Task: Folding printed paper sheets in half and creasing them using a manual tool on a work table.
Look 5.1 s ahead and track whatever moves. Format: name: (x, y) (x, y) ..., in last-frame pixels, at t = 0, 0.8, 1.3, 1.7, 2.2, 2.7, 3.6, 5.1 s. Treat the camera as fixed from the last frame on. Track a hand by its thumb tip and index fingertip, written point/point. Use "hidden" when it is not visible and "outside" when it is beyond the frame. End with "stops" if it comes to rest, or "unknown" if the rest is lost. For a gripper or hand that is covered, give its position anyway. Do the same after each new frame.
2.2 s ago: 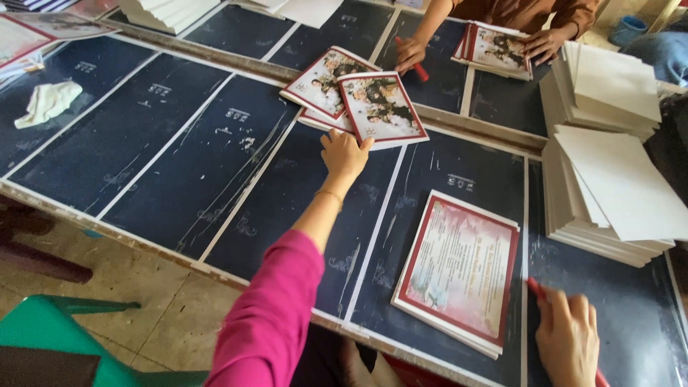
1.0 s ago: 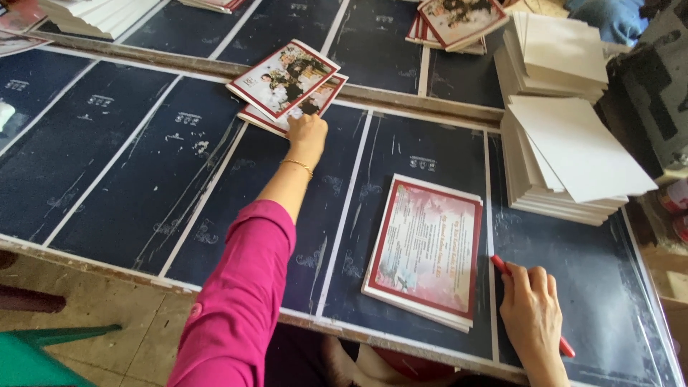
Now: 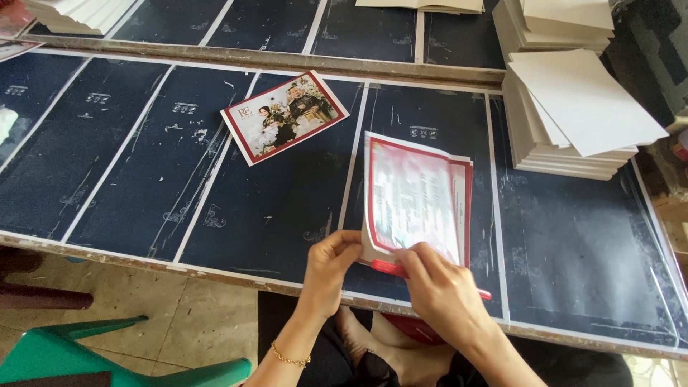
red creasing tool: (428, 281) (669, 275) (657, 116) outside (502, 257) (518, 272) (515, 272) (474, 264)
folded red-bordered printed sheet: (416, 204) (469, 221) (474, 224) (511, 220) (511, 220) (511, 220) (478, 224) (424, 209)
white cardboard insert: (586, 100) (586, 100) (579, 101) (612, 67) (434, 200) (426, 211) (423, 218) hidden
left hand: (363, 246)/(370, 238) (353, 248)/(358, 225) (356, 261)/(365, 236) (362, 246)/(368, 240) (375, 234)/(375, 199) (371, 240)/(374, 212) (384, 258)/(383, 222) (376, 250)/(382, 221)
right hand: (412, 267)/(402, 253) (642, 269)/(641, 281) (608, 128)/(654, 136) (677, 109)/outside (477, 257)/(492, 255) (466, 263)/(478, 257) (468, 260)/(469, 245) (418, 263)/(430, 224)

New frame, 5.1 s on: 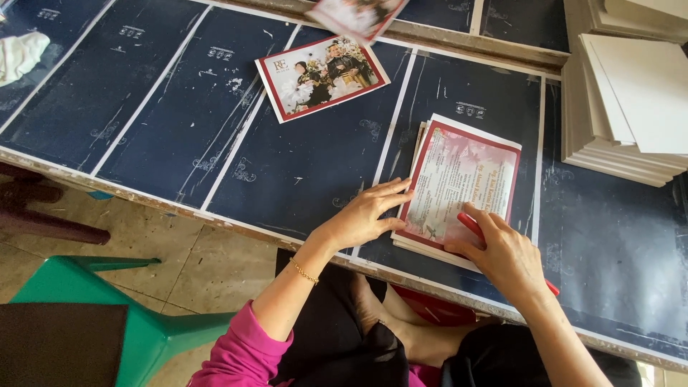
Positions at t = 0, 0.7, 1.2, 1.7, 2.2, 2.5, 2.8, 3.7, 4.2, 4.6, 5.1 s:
red creasing tool: (507, 254) (518, 276) (438, 151) (531, 216) (539, 178) (517, 262) (524, 275) (556, 302) (471, 271) (533, 246) outside
folded red-bordered printed sheet: (460, 191) (473, 195) (478, 199) (472, 205) (453, 203) (447, 197) (473, 189) (473, 189) (473, 189) (473, 189) hidden
folded red-bordered printed sheet: (323, 75) (323, 75) (323, 75) (323, 75) (323, 75) (323, 75) (323, 75) (342, 134) (505, 198) (486, 209) (543, 205)
left hand: (405, 226)/(415, 197) (409, 235)/(418, 201) (414, 235)/(420, 206) (411, 234)/(419, 205) (405, 235)/(415, 201) (406, 231)/(414, 197) (364, 138)/(368, 132) (300, 204)/(299, 189) (422, 222)/(431, 213) (409, 235)/(415, 218) (388, 222)/(393, 200)
right hand: (448, 244)/(465, 208) (502, 261)/(475, 241) (423, 135)/(416, 127) (499, 198)/(486, 193) (514, 165)/(505, 154) (486, 243)/(471, 229) (515, 276)/(503, 256) (520, 271)/(533, 242) (442, 253)/(435, 248) (503, 253)/(496, 247) (676, 234)/(683, 255)

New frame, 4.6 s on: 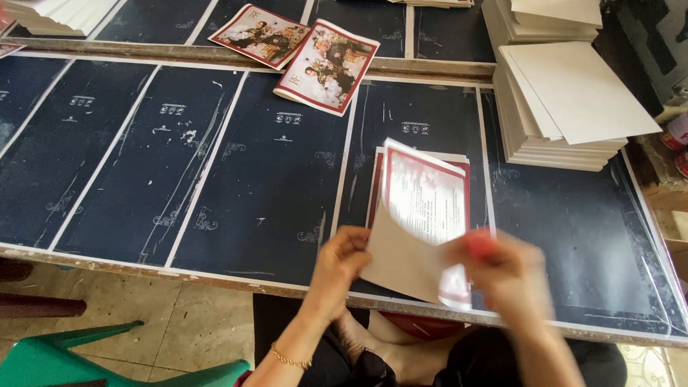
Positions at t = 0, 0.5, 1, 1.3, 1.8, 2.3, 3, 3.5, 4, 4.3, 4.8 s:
red creasing tool: (483, 249) (642, 206) (644, 117) (652, 101) (512, 230) (509, 274) (507, 272) (593, 244) (476, 233) (451, 242) (448, 242)
folded red-bordered printed sheet: (419, 226) (466, 215) (471, 213) (483, 223) (483, 223) (483, 223) (446, 226) (461, 226) (440, 187) (404, 210) (408, 211)
white cardboard insert: (578, 91) (578, 91) (569, 92) (583, 84) (427, 183) (415, 210) (411, 215) (413, 217) (396, 215) hidden hidden
left hand: (369, 258)/(373, 240) (351, 247)/(352, 225) (349, 246)/(357, 223) (344, 237)/(345, 209) (377, 230)/(375, 195) (360, 244)/(363, 216) (374, 265)/(371, 223) (372, 265)/(371, 225) (361, 234)/(374, 213) (366, 241)/(373, 215) (369, 251)/(374, 217)
right hand: (458, 260)/(451, 256) (616, 213)/(628, 232) (608, 128)/(653, 135) (626, 113)/(678, 94) (485, 231)/(499, 231) (462, 264)/(476, 266) (464, 263)/(464, 249) (555, 227)/(572, 240) (457, 253)/(459, 202) (413, 265)/(428, 223) (415, 267)/(428, 225)

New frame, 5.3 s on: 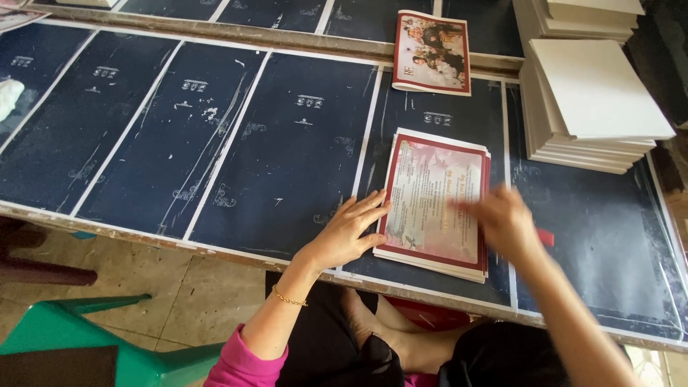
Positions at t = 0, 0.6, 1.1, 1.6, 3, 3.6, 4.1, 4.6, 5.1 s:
red creasing tool: (503, 223) (457, 142) (407, 199) (495, 168) (548, 232) (446, 260) (407, 275) (411, 253) (521, 246)
folded red-bordered printed sheet: (434, 202) (429, 208) (431, 209) (432, 208) (478, 197) stops
folded red-bordered printed sheet: hidden hidden (324, 48) (324, 48) (321, 10) (386, 193) (395, 198) (422, 196) (440, 203)
left hand: (387, 242)/(394, 208) (387, 241)/(393, 208) (387, 244)/(384, 214) (387, 242)/(391, 214) (316, 53)/(321, 41) (348, 234)/(344, 205) (346, 237)/(351, 227) (389, 250)/(392, 234) (387, 235)/(390, 222)
right hand: (473, 209)/(460, 206) (441, 145)/(440, 142) (381, 187)/(380, 185) (468, 156)/(468, 153) (548, 237)/(552, 231) (398, 260)/(399, 233) (382, 267)/(376, 261) (399, 256)/(416, 271) (495, 242)/(488, 244)

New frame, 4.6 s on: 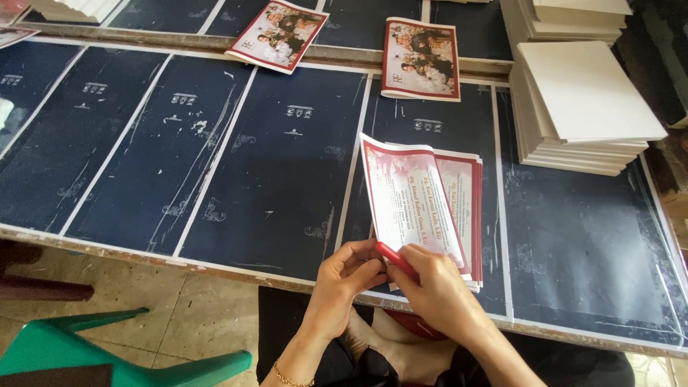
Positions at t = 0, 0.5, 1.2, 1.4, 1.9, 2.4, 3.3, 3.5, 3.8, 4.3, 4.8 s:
red creasing tool: (403, 264) (514, 254) (670, 104) (660, 109) (666, 178) (532, 271) (522, 270) (523, 270) (527, 270) (554, 336) (465, 261)
folded red-bordered printed sheet: (412, 206) (431, 212) (478, 228) (474, 227) (476, 228) (523, 226) (478, 226) (478, 228) (479, 226) (478, 219) (424, 204)
white cardboard insert: (589, 90) (589, 90) (589, 90) (584, 91) (604, 87) (441, 204) (417, 221) (417, 222) (422, 222) (421, 216) (373, 201)
left hand: (380, 263)/(384, 245) (379, 246)/(382, 233) (365, 245)/(371, 223) (362, 245)/(373, 232) (382, 221)/(382, 212) (375, 248)/(377, 217) (373, 260)/(381, 227) (379, 270)/(381, 228) (380, 270)/(381, 227) (379, 257)/(384, 217) (372, 236)/(379, 205)
right hand: (391, 268)/(409, 283) (488, 251)/(482, 252) (618, 118)/(669, 120) (624, 125)/(659, 127) (618, 157)/(647, 145) (479, 266)/(491, 252) (475, 262)/(474, 243) (476, 260)/(474, 244) (484, 257)/(481, 242) (527, 300)/(526, 285) (409, 258)/(409, 228)

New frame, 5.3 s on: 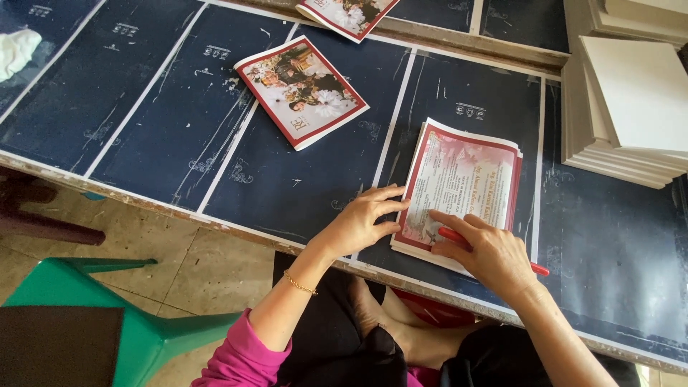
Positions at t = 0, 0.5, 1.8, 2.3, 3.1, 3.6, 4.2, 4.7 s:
red creasing tool: (493, 250) (519, 261) (534, 216) (480, 273) (552, 285) (450, 262) (469, 266) (552, 273)
folded red-bordered printed sheet: (460, 193) (462, 196) (458, 204) (458, 201) (522, 207) stops
folded red-bordered printed sheet: (301, 91) (301, 91) (301, 91) (301, 91) (480, 190) (478, 187) (496, 197) (502, 208)
left hand: (398, 228)/(408, 207) (400, 229)/(414, 205) (397, 232)/(408, 210) (377, 191)/(388, 189) (445, 205)/(442, 161) (399, 217)/(391, 185) (421, 230)/(426, 221) (407, 234)/(412, 216)
right hand: (433, 247)/(434, 215) (486, 240)/(465, 220) (512, 200)/(487, 187) (463, 264)/(431, 245) (528, 254)/(519, 228) (408, 242)/(415, 234) (439, 249)/(448, 261) (516, 252)/(515, 259)

